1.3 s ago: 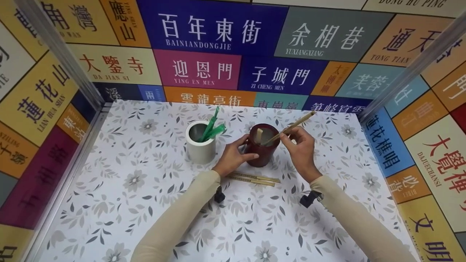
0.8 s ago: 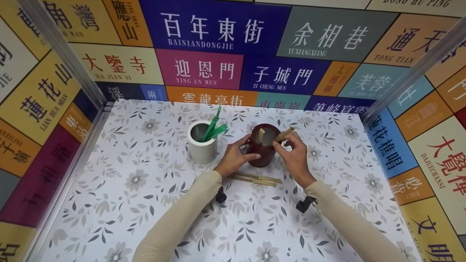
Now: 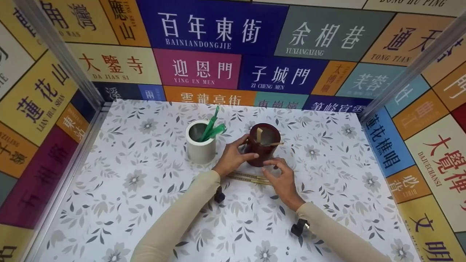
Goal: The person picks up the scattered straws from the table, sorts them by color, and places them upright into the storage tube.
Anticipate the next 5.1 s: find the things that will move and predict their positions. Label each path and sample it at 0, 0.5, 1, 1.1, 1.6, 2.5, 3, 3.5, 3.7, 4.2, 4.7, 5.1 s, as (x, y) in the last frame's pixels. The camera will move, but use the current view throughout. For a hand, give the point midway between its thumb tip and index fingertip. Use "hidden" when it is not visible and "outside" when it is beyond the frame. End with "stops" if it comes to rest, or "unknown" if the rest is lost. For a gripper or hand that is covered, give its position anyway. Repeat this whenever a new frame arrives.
tan paper-wrapped straw: (250, 180) (250, 180) (248, 180) (248, 180) (250, 182) (282, 168) (303, 136) (304, 117) (304, 112) (291, 123) (276, 138) (273, 146)
right hand: (267, 163) (254, 175) (250, 178) (250, 178) (256, 178) (291, 169) (305, 142) (302, 122) (300, 118) (287, 128) (281, 135) (282, 142)

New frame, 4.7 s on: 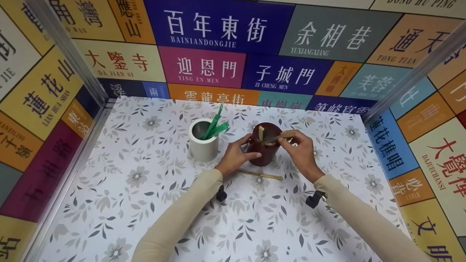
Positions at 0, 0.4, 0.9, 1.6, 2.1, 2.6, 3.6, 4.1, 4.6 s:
tan paper-wrapped straw: (279, 138) (276, 146) stops
tan paper-wrapped straw: (259, 175) (259, 175) (259, 175) (259, 175) (256, 173) (255, 179) (285, 171) (290, 146) (303, 124)
right hand: (284, 134) (285, 142) (275, 158) (259, 173) (257, 175) (261, 176) (298, 167) (307, 147) (310, 127)

